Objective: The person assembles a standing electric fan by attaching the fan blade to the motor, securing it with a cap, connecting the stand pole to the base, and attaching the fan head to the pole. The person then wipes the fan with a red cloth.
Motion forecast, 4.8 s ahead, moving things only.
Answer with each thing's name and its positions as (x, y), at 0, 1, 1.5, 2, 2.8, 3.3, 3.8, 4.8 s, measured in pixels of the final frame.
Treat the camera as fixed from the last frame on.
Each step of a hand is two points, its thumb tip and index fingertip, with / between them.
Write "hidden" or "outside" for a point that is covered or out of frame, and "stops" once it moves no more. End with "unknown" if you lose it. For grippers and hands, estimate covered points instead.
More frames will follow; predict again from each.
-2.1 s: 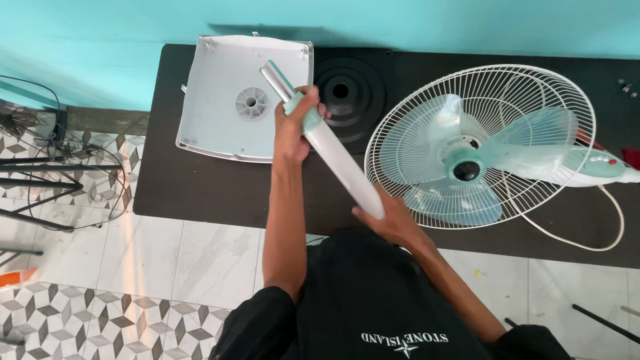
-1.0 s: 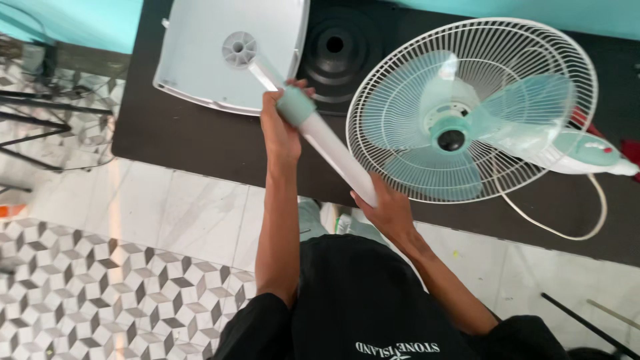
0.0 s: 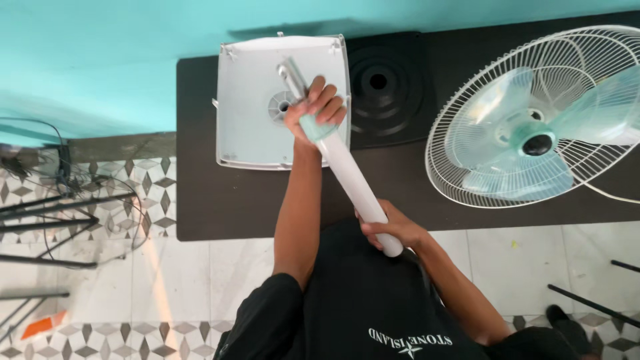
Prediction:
white stand pole with mint collar: (339, 157) (314, 127) (314, 148) (322, 189) (339, 190) (333, 190) (323, 200) (323, 200)
white square fan base cover: (281, 104) (281, 104) (281, 104) (281, 104) (296, 99) (290, 85) (262, 85) (359, 82)
left hand: (306, 103)/(318, 95) (310, 87)/(308, 86) (288, 114)/(285, 106) (285, 187)/(291, 192) (335, 164)/(340, 146) (315, 133)/(308, 116) (181, 152)/(173, 139) (302, 53)/(306, 70)
right hand: (361, 228)/(359, 217) (347, 188)/(357, 174) (354, 202)/(343, 172) (357, 202)/(353, 183) (355, 206)/(363, 179) (343, 202)/(358, 175) (375, 153)/(374, 138) (414, 79)/(433, 91)

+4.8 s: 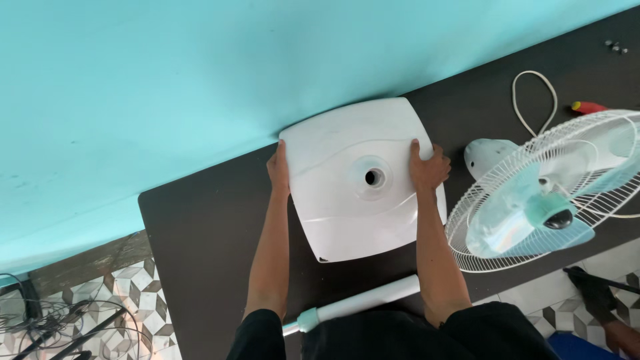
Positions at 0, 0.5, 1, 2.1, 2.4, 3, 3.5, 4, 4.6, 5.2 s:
white square fan base cover: (364, 178) (361, 183) (348, 203) (340, 206) (340, 205) (341, 201) (353, 230) (359, 239) (360, 232) (342, 275)
left hand: (282, 142)/(291, 154) (297, 179)/(298, 190) (295, 185)/(285, 202) (282, 195)/(268, 201) (340, 219)/(332, 206) (361, 211)/(348, 208) (374, 219)/(355, 211) (369, 222)/(359, 217) (361, 212)/(360, 215) (334, 255)/(327, 254)
right hand: (414, 142)/(435, 145) (417, 133)/(437, 146) (401, 153)/(423, 172) (393, 159)/(406, 163) (393, 162)/(407, 165) (387, 158)/(394, 150) (390, 283)/(395, 266) (394, 298)/(396, 266) (413, 260)/(444, 238) (443, 226)/(459, 206)

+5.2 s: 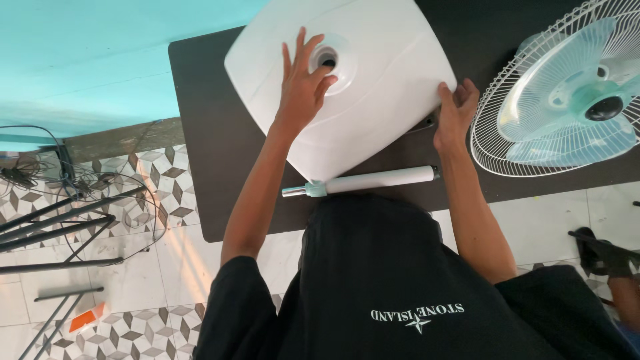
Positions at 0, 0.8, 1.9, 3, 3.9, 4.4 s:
white square fan base cover: (340, 75) (347, 60) (345, 66) (345, 64) (337, 62) (333, 66)
left hand: (336, 78)/(330, 79) (362, 63)/(355, 68) (283, 84)/(285, 90) (282, 91)/(280, 92) (284, 77)/(274, 68) (296, 125)/(277, 116)
right hand: (442, 85)/(463, 78) (401, 90)/(423, 72) (408, 78)/(429, 70) (409, 79)/(429, 68) (397, 51)/(409, 36) (384, 104)/(402, 79)

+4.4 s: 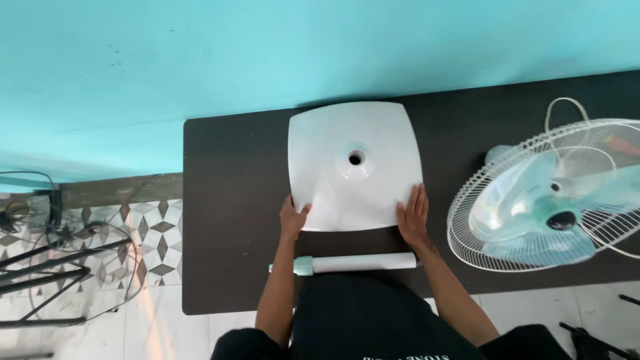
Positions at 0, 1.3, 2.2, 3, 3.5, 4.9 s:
white stand pole with mint collar: (345, 263) (311, 222) (386, 96) (382, 122) (380, 129) (372, 132)
left hand: (309, 204)/(293, 192) (257, 244)/(233, 232) (368, 151)/(362, 133) (369, 163)/(367, 138) (364, 163)/(366, 139) (373, 157)/(353, 135)
right hand: (397, 199)/(416, 179) (317, 225)/(302, 213) (383, 110)/(382, 81) (362, 119)/(374, 97) (361, 119)/(372, 118) (362, 153)/(405, 110)

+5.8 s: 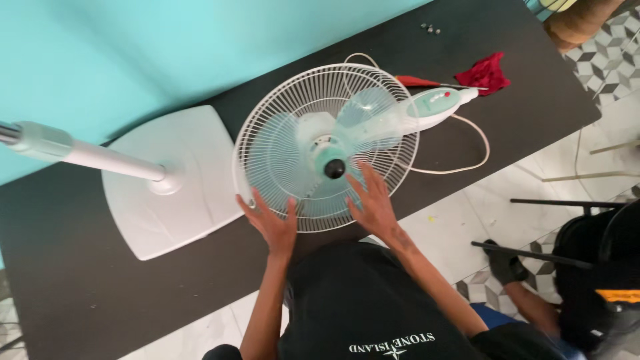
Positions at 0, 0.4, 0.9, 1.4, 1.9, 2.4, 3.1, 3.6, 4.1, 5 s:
fan head with grille and blue blades: (327, 148) (337, 146) (342, 125) (337, 126) (327, 139) (351, 129) (335, 127) (335, 127) (326, 129) (329, 120)
red cloth: (484, 75) (484, 75) (484, 75) (475, 81) (485, 70) (448, 96) (353, 124) (320, 117) (371, 136) (357, 150)
left hand: (294, 201)/(253, 190) (300, 159)/(272, 144) (391, 123)/(390, 102) (385, 170)/(389, 149) (366, 193)/(367, 181) (368, 164)/(361, 150) (350, 149)/(326, 130) (348, 151)/(324, 138) (342, 152)/(317, 141) (340, 157)/(311, 152)
right hand: (350, 198)/(349, 175) (394, 188)/(392, 179) (453, 149)/(452, 142) (500, 75)/(514, 57) (517, 49)/(518, 47) (488, 87)/(486, 76) (356, 142)/(340, 126) (333, 134)/(317, 124) (382, 135)/(375, 126) (370, 153)/(370, 146)

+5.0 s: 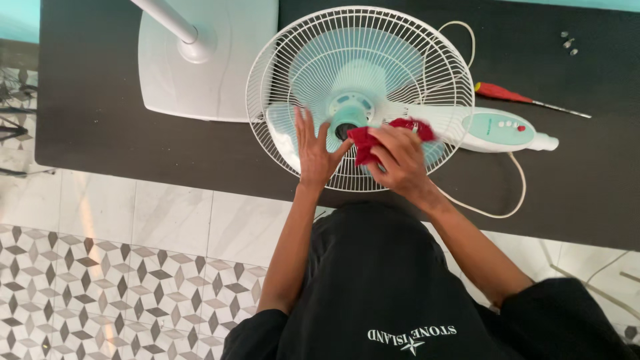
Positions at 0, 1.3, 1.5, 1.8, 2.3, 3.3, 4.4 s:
fan head with grille and blue blades: (360, 100) (350, 102) (352, 98) (354, 95) (357, 92) (354, 84) (370, 84)
red cloth: (388, 139) (370, 124) (422, 104) (382, 111) (390, 114) (384, 93) (421, 67)
left hand: (353, 140)/(329, 121) (350, 142)/(352, 105) (353, 138)/(352, 105) (356, 137)/(347, 98) (359, 137)/(339, 98) (337, 133)/(333, 106) (372, 124)/(359, 95)
right hand: (374, 154)/(376, 148) (367, 129)/(360, 119) (424, 111)/(419, 99) (369, 121)/(368, 111) (377, 129)/(375, 119) (363, 119)/(363, 108) (397, 82)/(400, 75)

